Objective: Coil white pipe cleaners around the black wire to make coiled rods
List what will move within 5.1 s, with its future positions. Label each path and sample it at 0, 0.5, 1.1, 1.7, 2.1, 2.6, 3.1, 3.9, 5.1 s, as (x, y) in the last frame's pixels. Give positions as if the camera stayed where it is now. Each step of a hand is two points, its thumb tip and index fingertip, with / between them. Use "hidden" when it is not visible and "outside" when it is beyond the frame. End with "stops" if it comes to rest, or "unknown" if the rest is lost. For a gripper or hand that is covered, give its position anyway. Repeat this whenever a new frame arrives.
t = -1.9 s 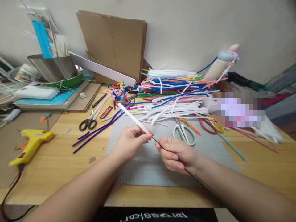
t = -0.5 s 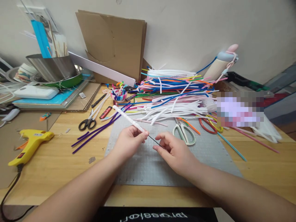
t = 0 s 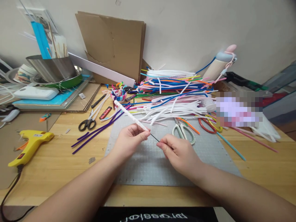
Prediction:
left hand: (152, 132)/(149, 132) (149, 131)/(148, 132) (156, 140)/(154, 140) (153, 135)/(151, 135) (153, 138)/(152, 138) (155, 136)/(149, 139) (154, 137)/(153, 136) (155, 141)/(155, 131) (157, 143)/(155, 138)

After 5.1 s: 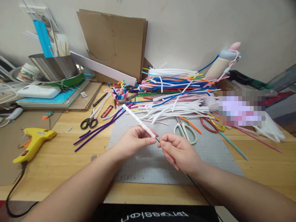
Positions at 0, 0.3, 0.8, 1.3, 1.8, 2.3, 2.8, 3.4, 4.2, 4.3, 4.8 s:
black wire with white coiled end: (158, 140) (157, 142) (157, 139) (158, 139) (157, 140) (157, 143) (156, 143) (158, 141) (127, 138) (133, 143) (141, 150)
white pipe cleaner: hidden hidden hidden hidden hidden hidden hidden hidden hidden (173, 112) (197, 71)
left hand: (159, 141)/(156, 136) (158, 140)/(156, 137) (153, 134)/(151, 132) (157, 137)/(154, 135) (157, 137)/(156, 135) (158, 139)/(155, 136) (158, 138)/(156, 140) (161, 137)/(161, 141) (141, 121)/(139, 123) (146, 127)/(144, 128) (152, 136)/(150, 139)
right hand: (160, 141)/(160, 147) (159, 141)/(160, 149) (160, 141)/(161, 149) (158, 142)/(159, 148) (159, 142)/(159, 147) (160, 146)/(161, 150) (162, 148)/(162, 152) (160, 146)/(163, 153) (161, 120)/(157, 114) (158, 121)/(156, 119) (192, 75)/(190, 73)

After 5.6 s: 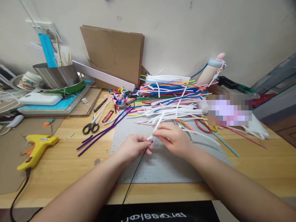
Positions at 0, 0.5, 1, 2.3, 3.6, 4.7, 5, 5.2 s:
black wire with white coiled end: (144, 152) (147, 155) (147, 156) (144, 152) (158, 157) (204, 210) (201, 204) (204, 204)
white pipe cleaner: (188, 131) (180, 127) (180, 126) (180, 131) outside outside outside outside
left hand: (155, 141)/(152, 145) (158, 146)/(157, 149) (158, 148)/(157, 151) (154, 140)/(151, 143) (180, 141)/(184, 152) (204, 219)/outside (201, 215)/(191, 221) (206, 217)/(196, 221)
right hand: (158, 135)/(152, 136) (164, 136)/(156, 141) (162, 139)/(153, 144) (159, 142)/(159, 144) (202, 144)/(201, 148) outside/(194, 205) (201, 212)/(194, 211) (205, 214)/(193, 198)

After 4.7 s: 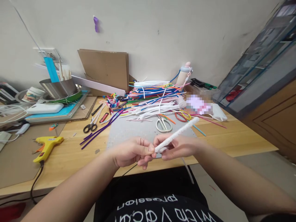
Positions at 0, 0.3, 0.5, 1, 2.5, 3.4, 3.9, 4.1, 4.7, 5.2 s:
black wire with white coiled end: (157, 149) (156, 147) (158, 146) (159, 141) (153, 141) (150, 152) (153, 144) (158, 156) (150, 149) (158, 158)
white pipe cleaner: (183, 161) (184, 163) (177, 164) (171, 164) (200, 144) (189, 136) (170, 152) (178, 151) (179, 133) (157, 153)
left hand: (156, 151)/(155, 158) (155, 151)/(152, 157) (157, 150)/(154, 156) (160, 144)/(156, 146) (151, 143)/(149, 150) (151, 152)/(150, 158) (152, 145)/(148, 153) (158, 157)/(154, 165) (150, 149)/(150, 155) (158, 158)/(154, 165)
right hand: (163, 160)/(157, 153) (157, 152)/(155, 154) (158, 151)/(153, 145) (158, 143)/(156, 141) (161, 156)/(155, 157) (161, 155)/(164, 160) (153, 152)/(153, 157) (154, 151)/(157, 153) (158, 155)/(158, 160) (155, 155)/(157, 156)

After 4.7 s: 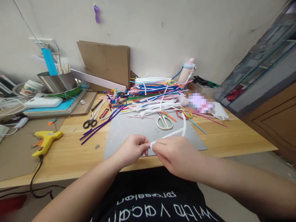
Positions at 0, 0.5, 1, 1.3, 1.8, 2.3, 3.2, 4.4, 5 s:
black wire with white coiled end: (151, 146) (159, 155) (153, 152) (153, 139) (155, 132) (153, 125) (159, 141) (149, 146) (147, 139)
white pipe cleaner: (181, 131) (158, 150) (186, 134) (193, 149) (161, 134) (158, 124) (154, 131) (152, 117) (143, 104)
left hand: (151, 146)/(150, 151) (159, 155)/(156, 162) (155, 151)/(152, 158) (153, 141)/(150, 147) (154, 136)/(154, 138) (152, 130)/(152, 128) (159, 144)/(155, 144) (154, 138)/(150, 142) (150, 130)/(148, 132)
right hand: (159, 152)/(159, 157) (156, 152)/(158, 153) (162, 154)/(163, 160) (163, 154)/(152, 145) (155, 134)/(149, 136) (154, 126)/(151, 123) (158, 144)/(155, 138) (156, 148)/(155, 151) (156, 142)/(150, 141)

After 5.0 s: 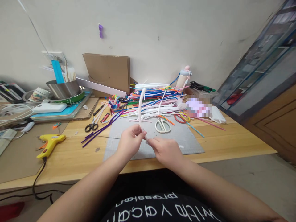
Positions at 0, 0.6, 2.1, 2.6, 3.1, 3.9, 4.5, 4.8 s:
black wire with white coiled end: (145, 141) (147, 126) (143, 126) (142, 125) (149, 121) (145, 120) (140, 119) (139, 114)
white pipe cleaner: (140, 108) (120, 136) (133, 119) (163, 111) (124, 136) (138, 123) (146, 124) (143, 115)
left hand: (147, 133)/(146, 134) (147, 134)/(144, 138) (149, 127)/(147, 127) (142, 123)/(143, 122) (152, 129)/(152, 130) (148, 125)/(143, 122) (147, 125)/(145, 128) (145, 116)/(142, 118)
right hand: (153, 144)/(148, 143) (154, 133)/(153, 139) (150, 130)/(151, 133) (148, 129)/(147, 129) (152, 124)/(152, 126) (150, 129)/(148, 133) (147, 125)/(147, 128) (145, 120)/(142, 121)

